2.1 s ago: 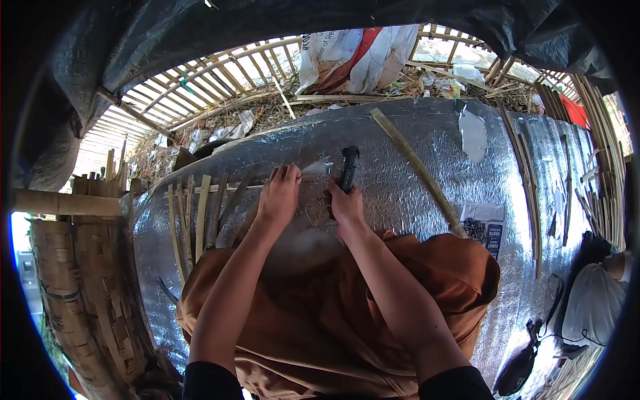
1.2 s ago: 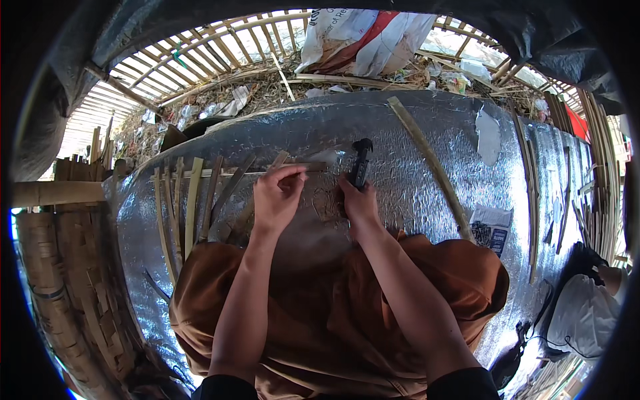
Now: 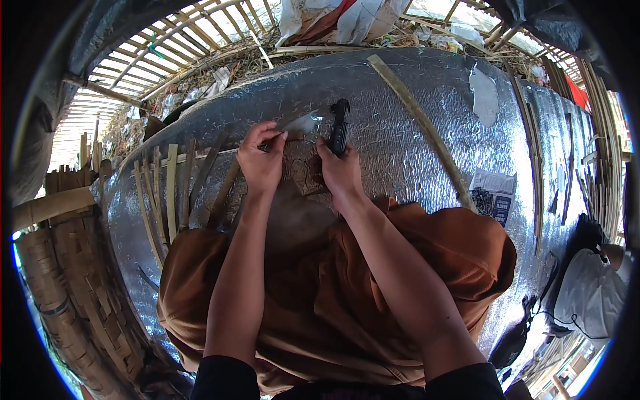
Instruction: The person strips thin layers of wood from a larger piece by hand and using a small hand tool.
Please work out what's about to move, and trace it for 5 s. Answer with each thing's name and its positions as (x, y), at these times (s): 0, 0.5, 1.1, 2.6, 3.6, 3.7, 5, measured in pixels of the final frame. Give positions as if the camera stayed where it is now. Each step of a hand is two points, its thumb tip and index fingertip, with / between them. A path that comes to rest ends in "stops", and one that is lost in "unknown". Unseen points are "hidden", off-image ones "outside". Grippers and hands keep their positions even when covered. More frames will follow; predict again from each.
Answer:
black multi-tool claw hammer: (339, 125) (339, 124) (305, 139) (305, 139) (304, 134) (303, 134) (308, 144)
small metal nail: (281, 133) (280, 134) (290, 133) (294, 136) (294, 133) (293, 133) (299, 135)
left hand: (281, 134)/(273, 122) (281, 134)/(271, 123) (286, 136)/(272, 121) (291, 136)/(285, 131) (292, 135)/(288, 132) (290, 134)/(287, 132) (296, 134)/(291, 133)
right hand: (318, 140)/(321, 149) (318, 140)/(321, 149) (306, 158)/(317, 148) (306, 155)/(316, 153) (308, 162)/(319, 139) (310, 165)/(320, 143) (312, 169)/(321, 147)

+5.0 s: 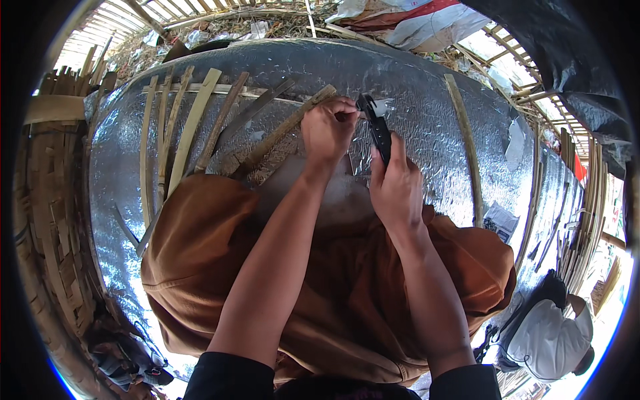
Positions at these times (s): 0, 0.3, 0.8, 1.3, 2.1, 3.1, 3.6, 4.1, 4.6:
black multi-tool claw hammer: (378, 126) (381, 123) (382, 127) (380, 126) (384, 124) (402, 116) (389, 121) stops
right hand: (374, 152)/(389, 134) (378, 146)/(394, 130) (378, 151)/(394, 136) (376, 154)/(390, 136) (377, 154)/(393, 135) (396, 135)/(404, 131) (385, 140)/(392, 138) stops

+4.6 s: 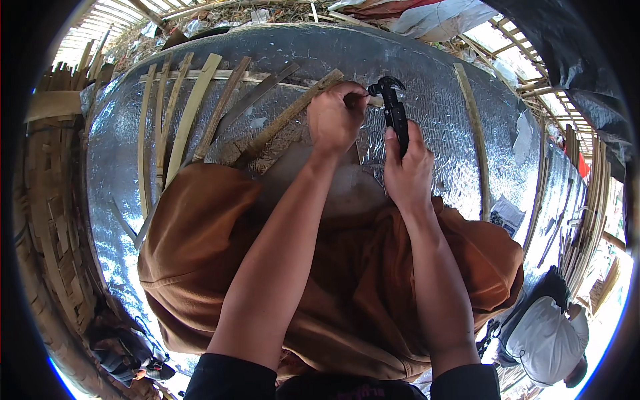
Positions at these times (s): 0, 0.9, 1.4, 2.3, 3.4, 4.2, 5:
black multi-tool claw hammer: (394, 110) (388, 111) (392, 111) (392, 109) (389, 115) (392, 115) (408, 108)
right hand: (390, 131)/(397, 128) (383, 138)/(398, 124) (387, 138)/(402, 124) (393, 137)/(410, 123) (390, 141)/(407, 123) (390, 142)/(404, 126) (392, 137)/(411, 120)

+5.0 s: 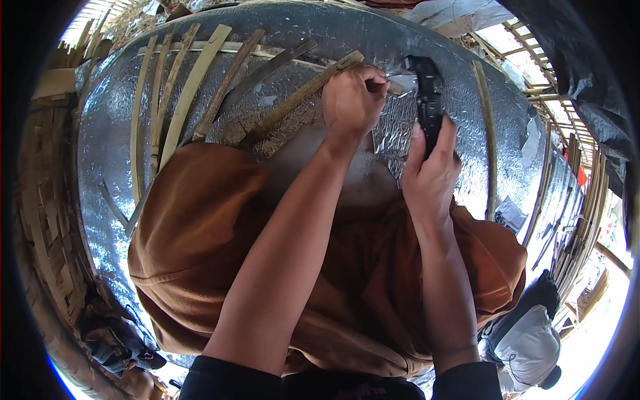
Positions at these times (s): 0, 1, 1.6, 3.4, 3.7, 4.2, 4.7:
black multi-tool claw hammer: (429, 100) (408, 104) (413, 104) (415, 107) (423, 103) (413, 103) (423, 100)
right hand: (411, 128)/(431, 113) (403, 129)/(416, 120) (408, 128)/(424, 116) (408, 135)/(424, 122) (411, 131)/(427, 116) stops

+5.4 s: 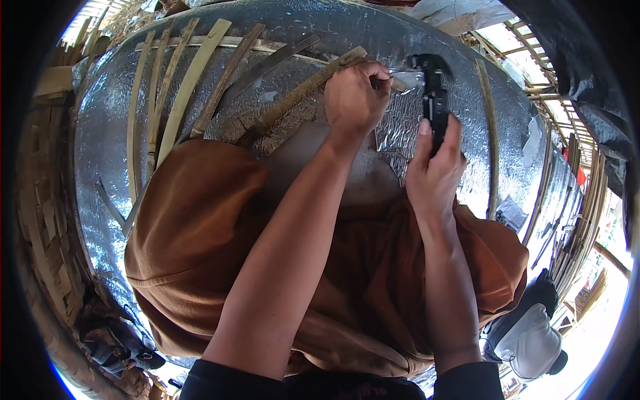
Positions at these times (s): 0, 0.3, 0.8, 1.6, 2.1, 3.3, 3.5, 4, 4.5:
black multi-tool claw hammer: (435, 98) (431, 100) (425, 102) (422, 102) (418, 103) (457, 93) (426, 101) (420, 100) (420, 101)

